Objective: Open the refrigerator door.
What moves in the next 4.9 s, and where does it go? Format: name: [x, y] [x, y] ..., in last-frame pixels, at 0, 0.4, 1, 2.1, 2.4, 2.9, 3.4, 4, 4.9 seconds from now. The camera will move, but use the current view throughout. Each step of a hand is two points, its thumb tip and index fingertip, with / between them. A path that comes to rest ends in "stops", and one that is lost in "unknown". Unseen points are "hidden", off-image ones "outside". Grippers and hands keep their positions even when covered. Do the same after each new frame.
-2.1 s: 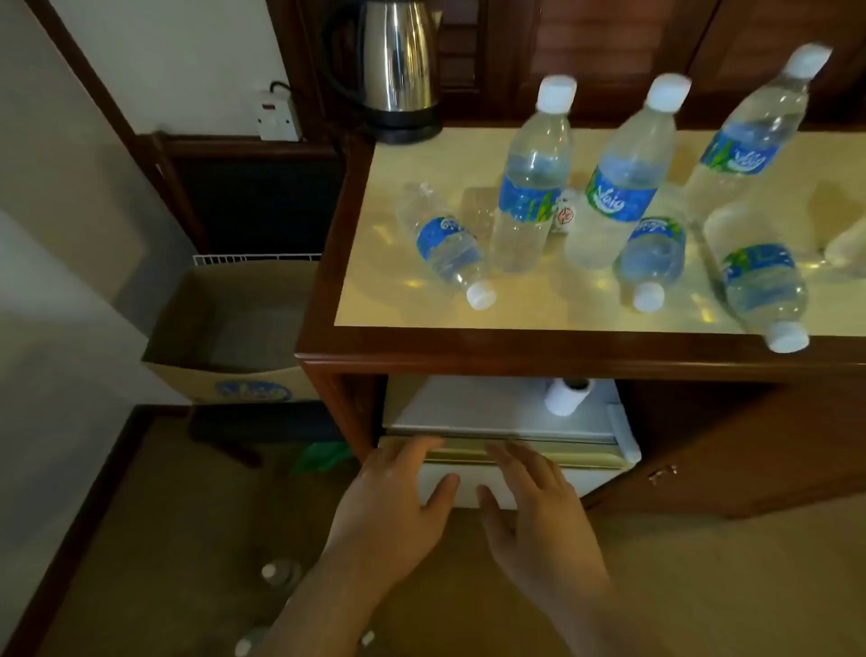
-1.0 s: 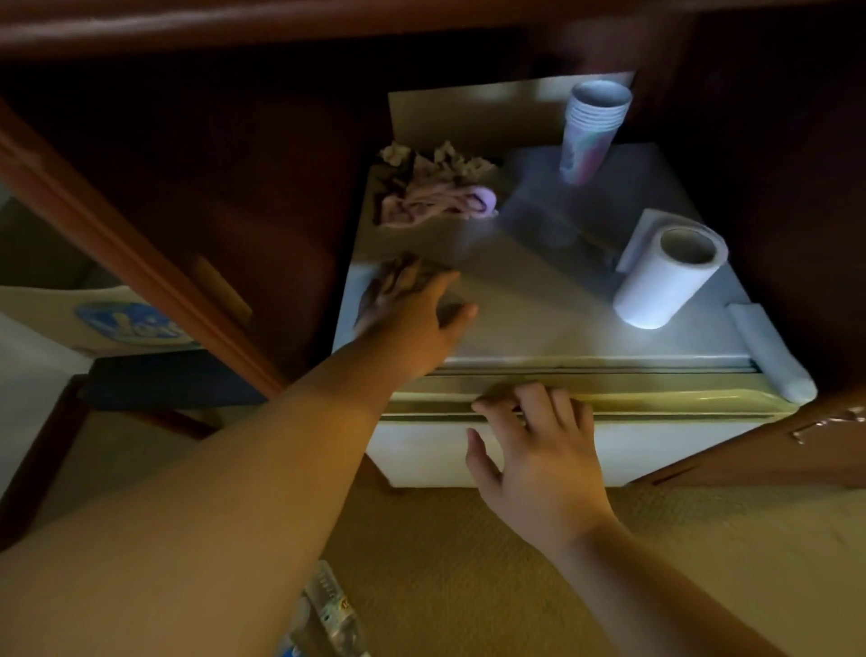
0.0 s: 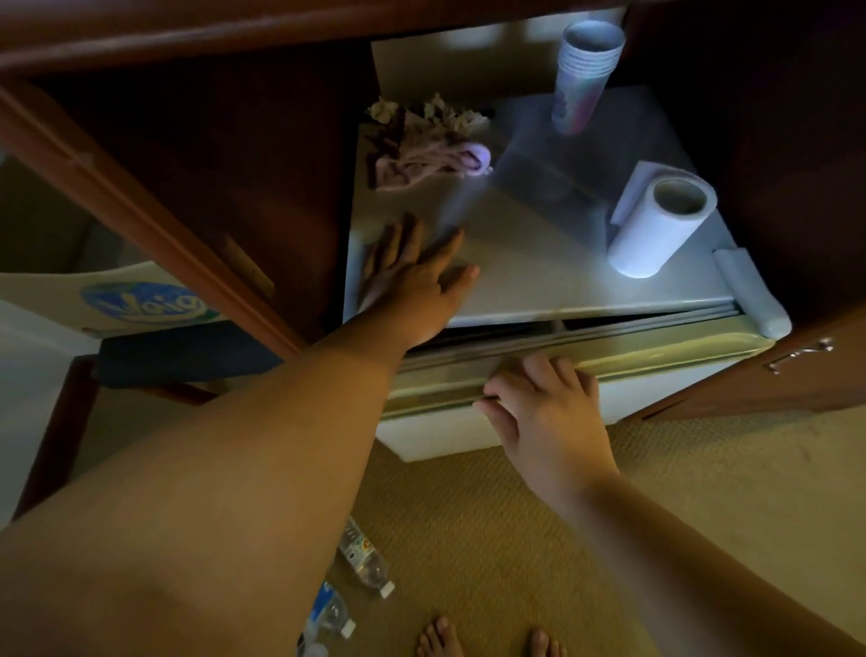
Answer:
white mini fridge door with yellow trim: [568, 383] [559, 423] [560, 414] [718, 548] [749, 533] [782, 534] [832, 499] [835, 500] [691, 463]
left hand: [468, 271]/[455, 229] [468, 271]/[455, 228] [468, 271]/[455, 229] [549, 332]/[532, 286] [539, 347]/[525, 289] [538, 350]/[526, 290] [536, 348]/[523, 291] [543, 350]/[530, 289] outside
right hand: [488, 403]/[500, 396] [509, 469]/[520, 458] [472, 410]/[482, 406] [834, 565]/outside outside outside outside outside outside/[413, 584]

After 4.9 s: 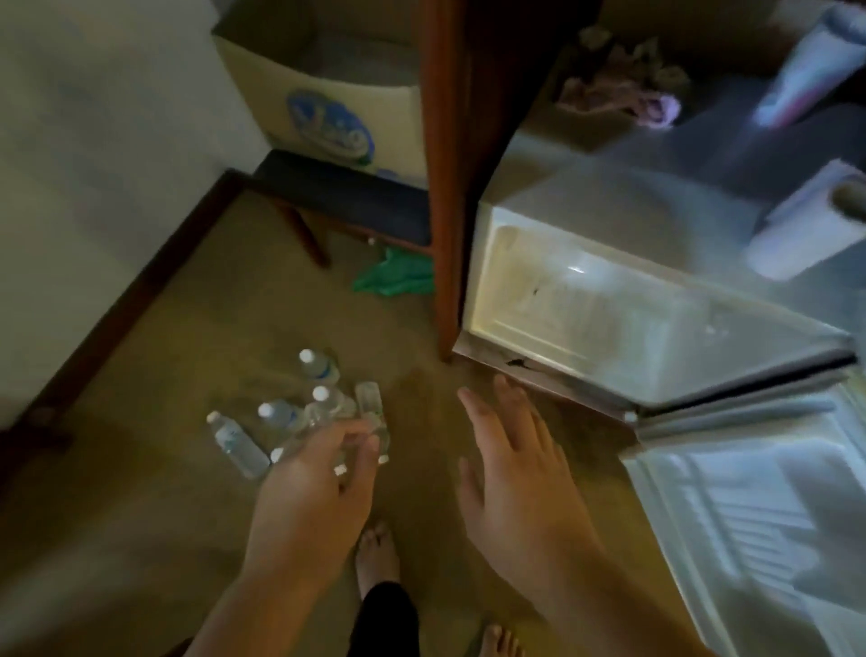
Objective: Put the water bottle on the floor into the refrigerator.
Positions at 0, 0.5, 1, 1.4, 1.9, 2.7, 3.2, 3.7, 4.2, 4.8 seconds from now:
water bottle with white label and red Q1 logo: [371, 413] [371, 413] [371, 413] [371, 413] [372, 418] [428, 409] [513, 357] [606, 338] [632, 313] [643, 301]
water bottle with blue label: [299, 478] [299, 478] [299, 478] [299, 478] [297, 471] [340, 411] [449, 352] [506, 328] [501, 329] [493, 338]
left hand: [372, 441]/[375, 428] [303, 472]/[309, 467] [324, 497]/[304, 495] [301, 487]/[255, 500] [291, 480]/[276, 482] [345, 418]/[333, 416] [468, 352]/[461, 346] [529, 328]/[526, 313] [522, 334]/[520, 312] [523, 344]/[521, 327]
right hand: [455, 454]/[466, 378] [345, 470]/[346, 427] [364, 479]/[361, 453] [356, 467]/[371, 436] [370, 463]/[388, 435] [403, 398]/[419, 394] [517, 340]/[523, 333] [625, 318]/[633, 305] [658, 293]/[674, 287] [614, 306]/[667, 306]

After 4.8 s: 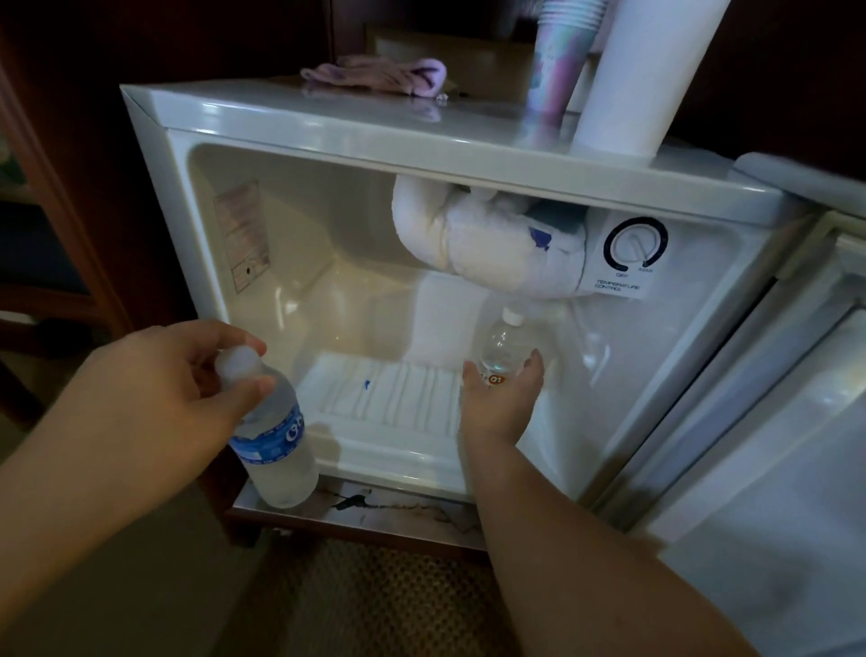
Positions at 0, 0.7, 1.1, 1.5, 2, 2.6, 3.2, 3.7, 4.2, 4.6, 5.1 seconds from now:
water bottle with white label and red Q1 logo: [503, 359] [543, 347] [546, 348] [544, 377] [544, 358] [539, 356] [534, 359] stops
water bottle with blue label: [271, 433] [248, 438] [248, 453] [261, 459] [273, 446] [271, 446] [349, 413] [393, 393] [453, 358] [481, 349] [503, 326]
left hand: [269, 380]/[270, 351] [239, 390]/[243, 361] [256, 409]/[251, 388] [262, 405]/[263, 365] [263, 392]/[264, 350] [272, 410]/[262, 369] [352, 356]/[347, 323] [404, 344]/[404, 323] [467, 314]/[464, 306] [487, 309]/[484, 317] [526, 332]/[510, 297]
right hand: [466, 363]/[531, 350] [520, 369]/[553, 361] [511, 364]/[548, 365] [512, 378]/[555, 387] [507, 369]/[561, 378] [504, 388]/[548, 377] [501, 384]/[545, 381] [492, 400]/[552, 403] [480, 396]/[541, 395] [474, 415]/[523, 380] [490, 456]/[533, 428]

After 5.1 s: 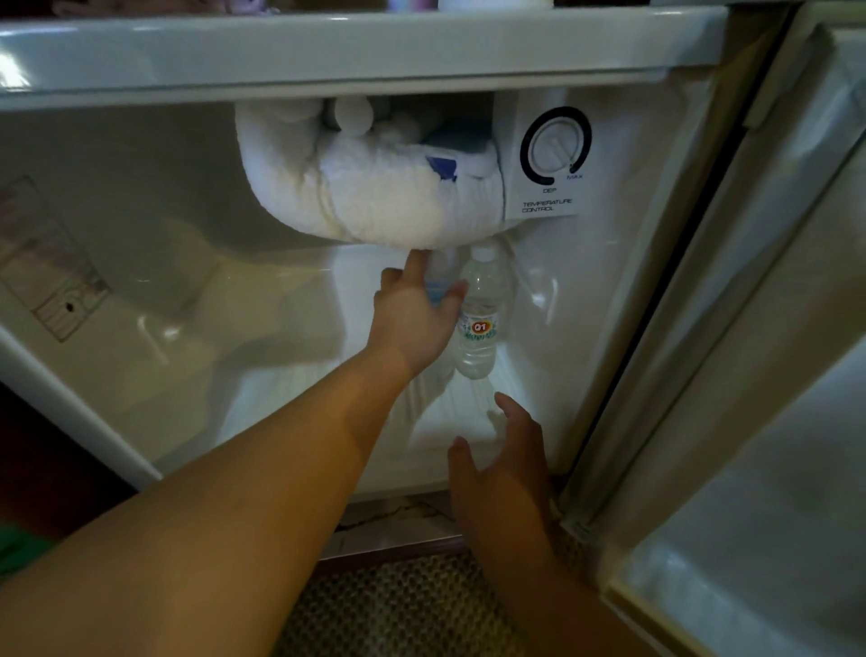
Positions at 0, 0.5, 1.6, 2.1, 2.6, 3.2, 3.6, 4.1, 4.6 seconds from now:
water bottle with blue label: [438, 287] [441, 290] [436, 307] stops
water bottle with blue and green label: hidden hidden hidden outside outside outside outside outside [314, 370]
water bottle with dark navy label: hidden hidden hidden hidden outside outside hidden outside [40, 509]
left hand: [463, 288]/[435, 252] [462, 304]/[423, 247] [420, 357]/[389, 314] outside outside outside outside outside [59, 385]/[26, 354]
right hand: [459, 438]/[498, 392] [410, 486]/[434, 448] [398, 476]/[427, 434] [100, 617]/[115, 589] outside outside outside outside/[70, 539] [299, 313]/[322, 299]

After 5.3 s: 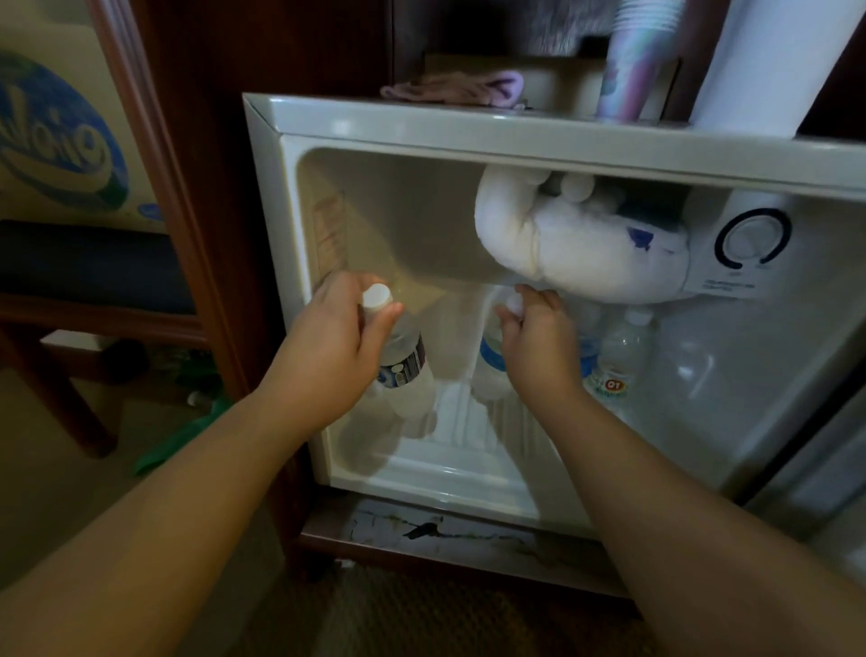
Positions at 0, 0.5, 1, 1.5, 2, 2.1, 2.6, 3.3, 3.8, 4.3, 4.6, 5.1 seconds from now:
water bottle with blue and green label: [495, 352] [510, 362] [518, 365] [525, 350] [521, 366] stops
water bottle with dark navy label: [401, 359] [405, 379] [407, 386] [419, 391] [459, 360] [470, 353] [480, 356] [477, 363] stops
left hand: [395, 304]/[384, 291] [407, 319]/[393, 307] [416, 322]/[402, 304] [436, 326]/[419, 310] [483, 303]/[462, 295] [487, 304]/[467, 299] [500, 309]/[483, 295] [451, 427]/[433, 415] [39, 561]/outside outside outside outside
right hand: [504, 308]/[515, 297] [519, 310]/[528, 307] [522, 308]/[536, 294] [505, 388]/[510, 357] [494, 409]/[498, 386] [487, 419]/[494, 394] [456, 482]/[465, 435] [435, 477]/[450, 441] [150, 645]/[157, 608] outside outside outside/[43, 616]

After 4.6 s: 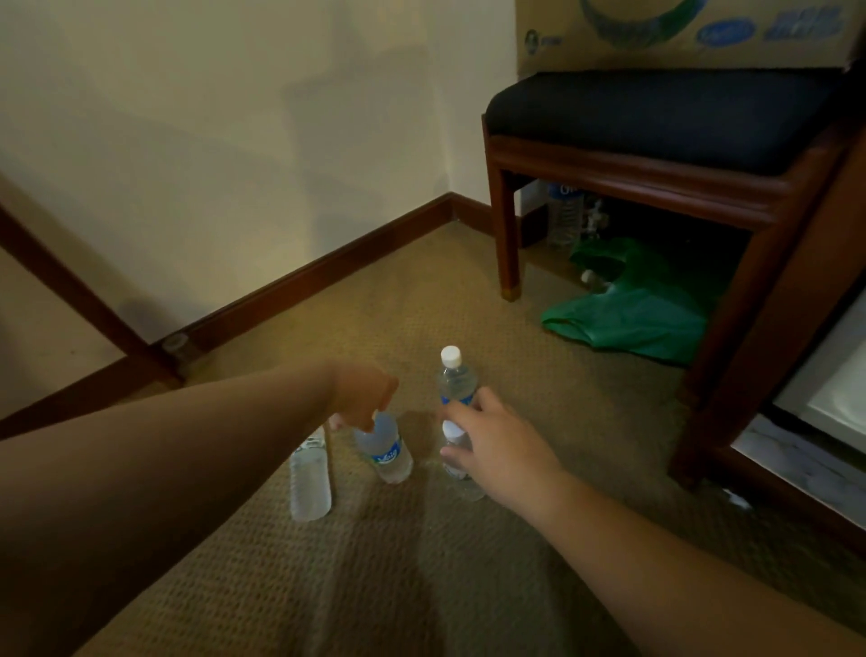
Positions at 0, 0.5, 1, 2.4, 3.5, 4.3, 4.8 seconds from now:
water bottle with white patterned label: [460, 458] [595, 464] outside outside outside stops
water bottle with blue Vaig label and cream cap: [383, 447] [497, 471] outside outside outside outside outside
left hand: [371, 429]/[381, 403] [493, 437]/[500, 422] outside outside outside outside outside
right hand: [442, 445]/[441, 415] [579, 427]/[581, 393] outside outside outside outside outside

